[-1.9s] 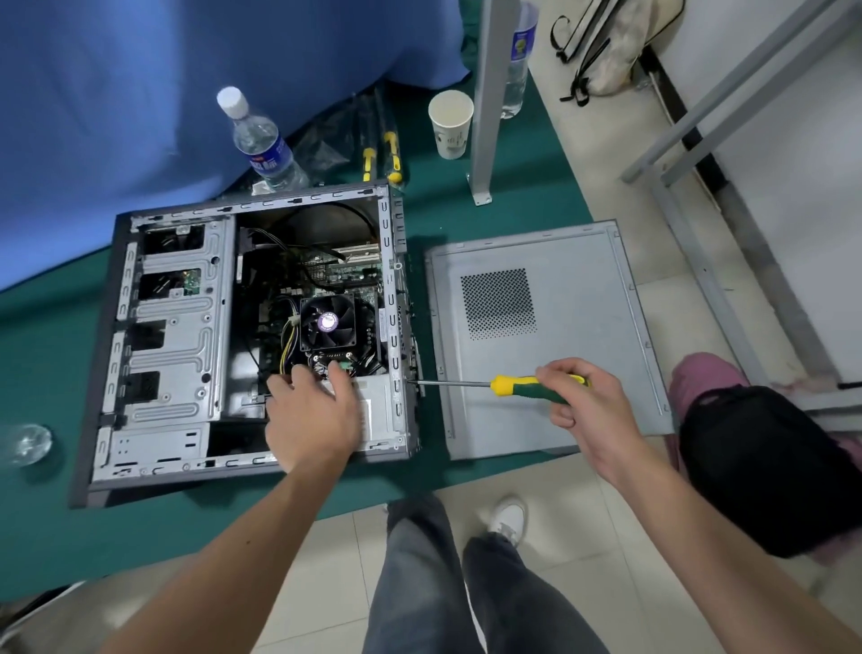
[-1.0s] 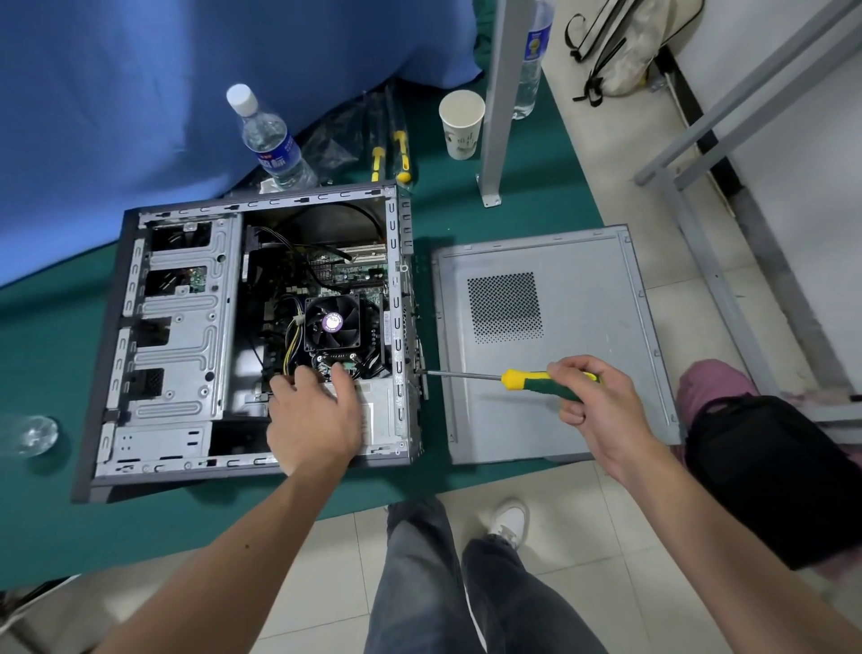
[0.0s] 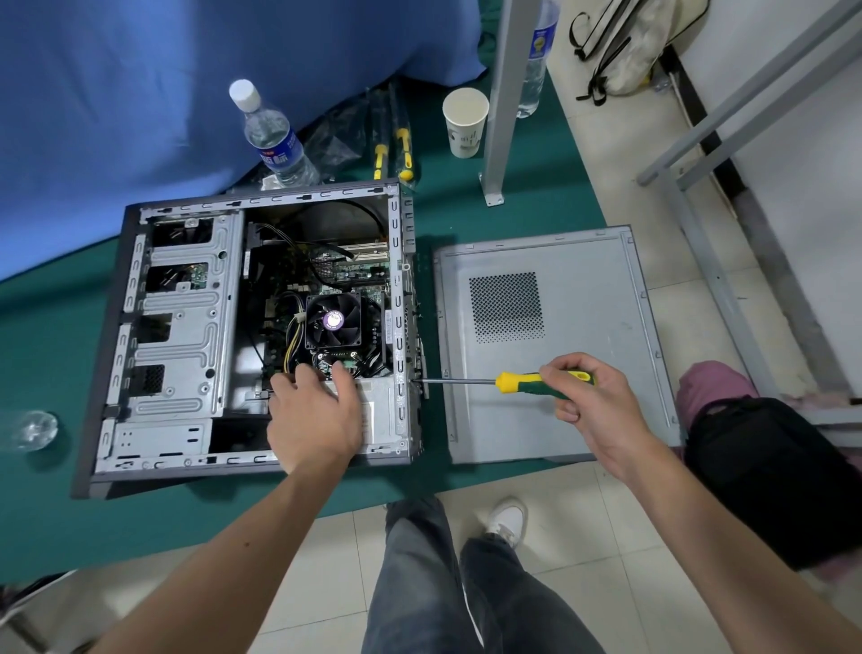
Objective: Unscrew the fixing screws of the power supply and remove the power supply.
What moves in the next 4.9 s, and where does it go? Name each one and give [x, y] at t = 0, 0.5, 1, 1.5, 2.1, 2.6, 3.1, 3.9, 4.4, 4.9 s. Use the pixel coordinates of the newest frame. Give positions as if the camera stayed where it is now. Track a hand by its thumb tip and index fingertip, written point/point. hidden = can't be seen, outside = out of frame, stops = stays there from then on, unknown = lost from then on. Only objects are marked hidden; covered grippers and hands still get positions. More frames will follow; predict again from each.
left hand: [333, 365]/[316, 388] [331, 364]/[315, 388] [333, 364]/[316, 387] [333, 364]/[315, 387] [332, 364]/[316, 388] [332, 365]/[316, 387] [331, 372]/[328, 385] [393, 382]/[378, 366] [415, 394]/[411, 365] [415, 384]/[413, 363]
right hand: [540, 374]/[547, 375] [540, 341]/[545, 374] [542, 358]/[550, 392] [546, 348]/[546, 368] [545, 360]/[544, 356] [546, 358]/[543, 375] [549, 366]/[544, 350] [553, 370]/[553, 339] [549, 348]/[545, 356] [545, 379]/[545, 349]

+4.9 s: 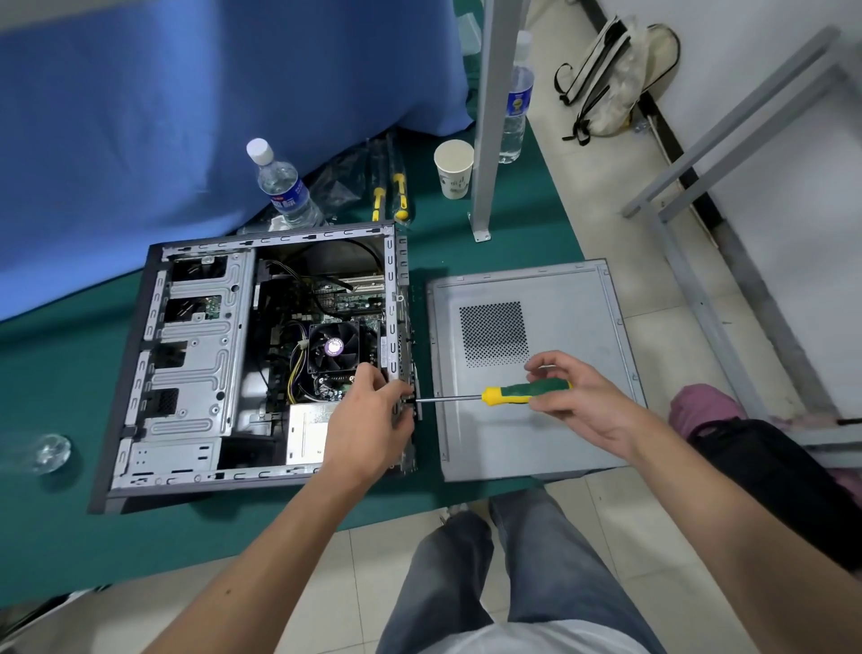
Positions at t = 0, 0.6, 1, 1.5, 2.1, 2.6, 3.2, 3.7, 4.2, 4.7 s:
green and yellow screwdriver: [498, 395] [501, 390] [522, 384] [482, 350] [453, 344] [453, 341] [510, 421] [497, 466] stops
small metal screw: hidden hidden [433, 372] [443, 378] [430, 363] [422, 353] stops
left hand: [407, 404]/[406, 386] [413, 394]/[411, 393] [430, 370]/[434, 369] [442, 369]/[448, 386] [374, 354]/[367, 366] [380, 357]/[366, 393] [388, 359]/[379, 406] [386, 373]/[380, 407] stops
right hand: [525, 399]/[525, 372] [534, 395]/[532, 366] [533, 420]/[516, 403] [447, 376]/[448, 373] [437, 362]/[438, 363] [436, 356]/[436, 362] [525, 435]/[519, 426] [506, 454]/[505, 460] [503, 461]/[501, 467] [504, 465]/[502, 469]

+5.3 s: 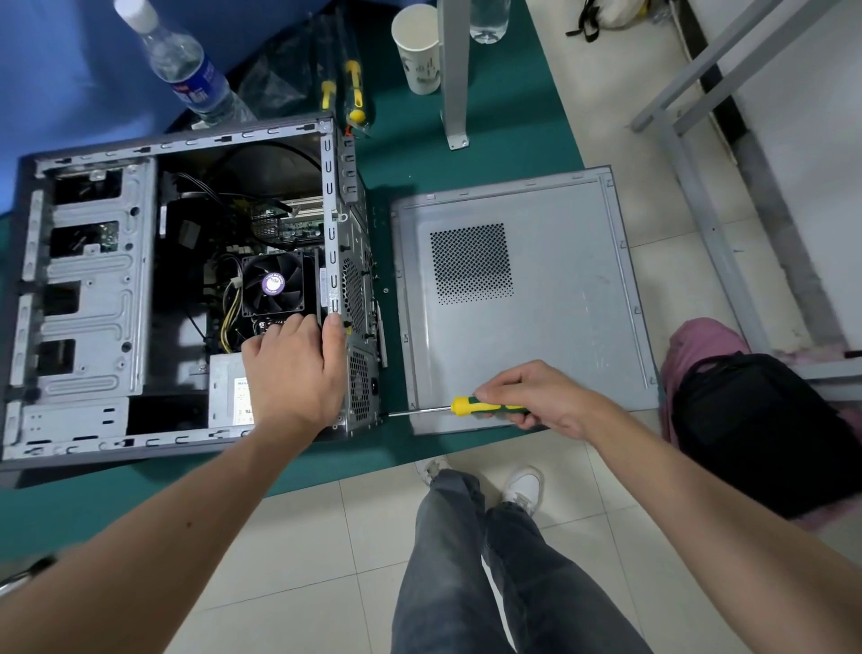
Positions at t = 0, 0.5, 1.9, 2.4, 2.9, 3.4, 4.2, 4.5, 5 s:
green and yellow screwdriver: [466, 406] [462, 389] stops
left hand: [326, 313]/[322, 359] [325, 313]/[323, 359] [326, 313]/[321, 360] [326, 312]/[323, 359] [326, 313]/[323, 359] [326, 315]/[323, 359] [328, 314]/[326, 358] [327, 315]/[324, 357] [328, 316]/[314, 317]
right hand: [478, 399]/[476, 404] [473, 367]/[484, 365] [491, 397]/[495, 384] [485, 382]/[490, 371] [492, 367]/[492, 386] [491, 380]/[493, 367] [493, 377]/[499, 363] [496, 385]/[501, 368] [488, 376]/[497, 369]

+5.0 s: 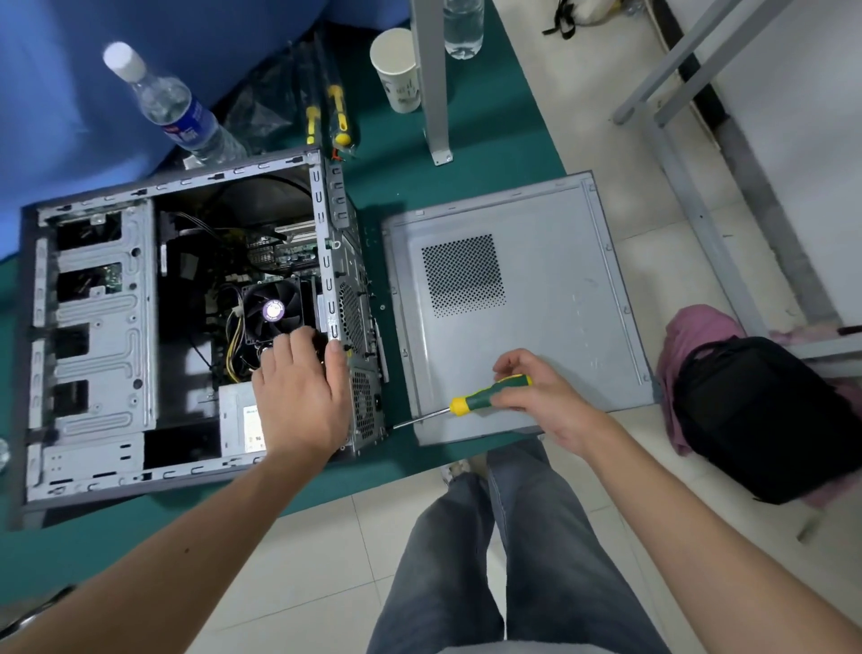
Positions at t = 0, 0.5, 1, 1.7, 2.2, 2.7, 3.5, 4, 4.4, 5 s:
green and yellow screwdriver: [465, 405] [468, 410] [469, 409] [504, 370] [474, 339] [409, 307] [463, 382] [461, 415] [466, 398] [452, 385]
small metal screw: [391, 429] [391, 429] [409, 401] [442, 350] [417, 363] hidden hidden hidden hidden hidden
left hand: [328, 342]/[314, 342] [383, 381]/[387, 380] [382, 411]/[388, 408] [445, 344]/[431, 361] [418, 353]/[426, 375] [311, 318]/[308, 347] [329, 318]/[313, 370] [321, 326]/[323, 370] stops
right hand: [486, 386]/[494, 378] [489, 384]/[495, 392] [500, 397]/[496, 387] [492, 416]/[488, 399] [427, 361]/[430, 365] [395, 324]/[399, 333] [456, 423]/[451, 394] [476, 416]/[473, 410] [482, 404]/[479, 399] [472, 384]/[466, 381]

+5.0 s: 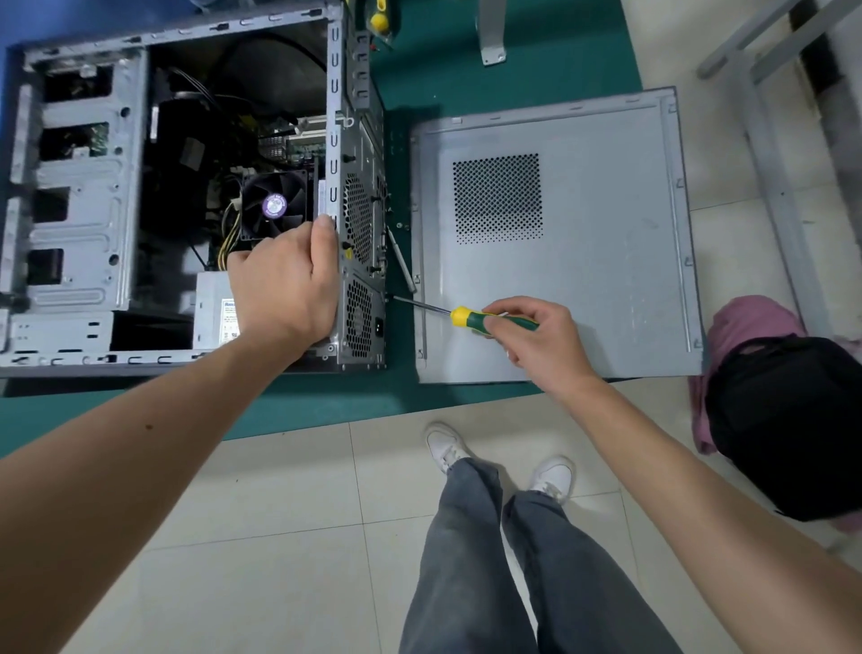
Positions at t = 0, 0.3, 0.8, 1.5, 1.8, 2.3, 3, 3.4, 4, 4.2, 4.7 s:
green and yellow screwdriver: [466, 318] [470, 321] [469, 321] [476, 290] [477, 287] [478, 293] [476, 282] [474, 290] [474, 295] [473, 279] [471, 275]
right hand: [489, 320]/[483, 316] [493, 323]/[485, 318] [495, 324]/[488, 322] [516, 267]/[510, 273] [516, 257]/[523, 270] [524, 261]/[522, 288] [518, 261]/[521, 265] [511, 244]/[528, 291] [499, 247]/[507, 282] [499, 264]/[502, 249] [502, 262]/[498, 237]

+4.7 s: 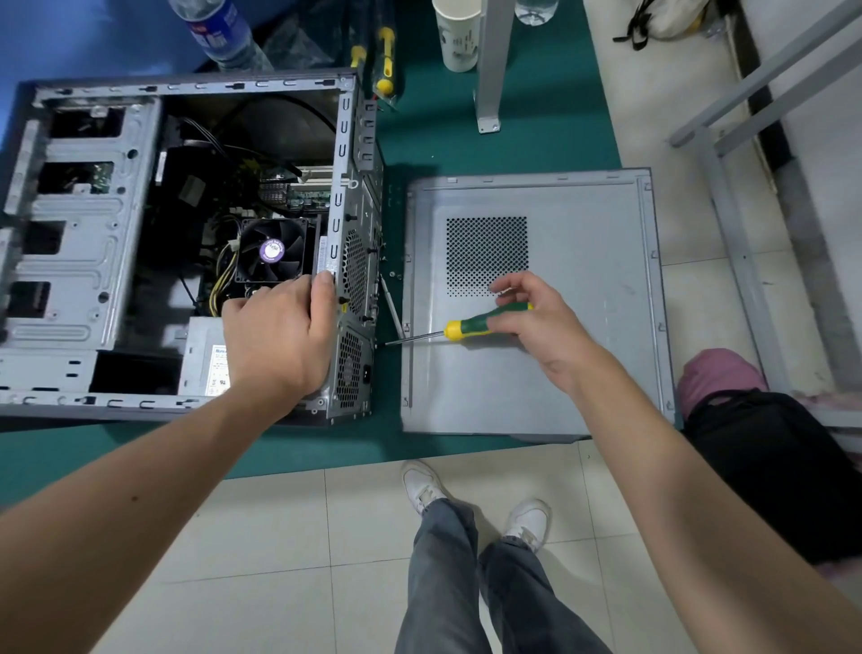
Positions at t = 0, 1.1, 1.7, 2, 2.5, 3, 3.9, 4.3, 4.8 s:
green and yellow screwdriver: [459, 329] [458, 330] [458, 333] [459, 333] [460, 330] [458, 336] [461, 336] [462, 341] [497, 347]
left hand: [319, 271]/[317, 325] [318, 270]/[318, 325] [318, 270]/[318, 325] [319, 271]/[317, 324] [319, 271]/[316, 326] [319, 271]/[316, 325] [319, 271]/[315, 325] [319, 271]/[315, 325] [316, 270]/[314, 300]
right hand: [489, 318]/[487, 296] [484, 309]/[486, 302] [486, 291]/[490, 314] [483, 316]/[489, 298] [482, 323]/[492, 302] [486, 304]/[495, 314] [488, 308]/[496, 317] [481, 326]/[486, 331] [527, 344]/[521, 348]

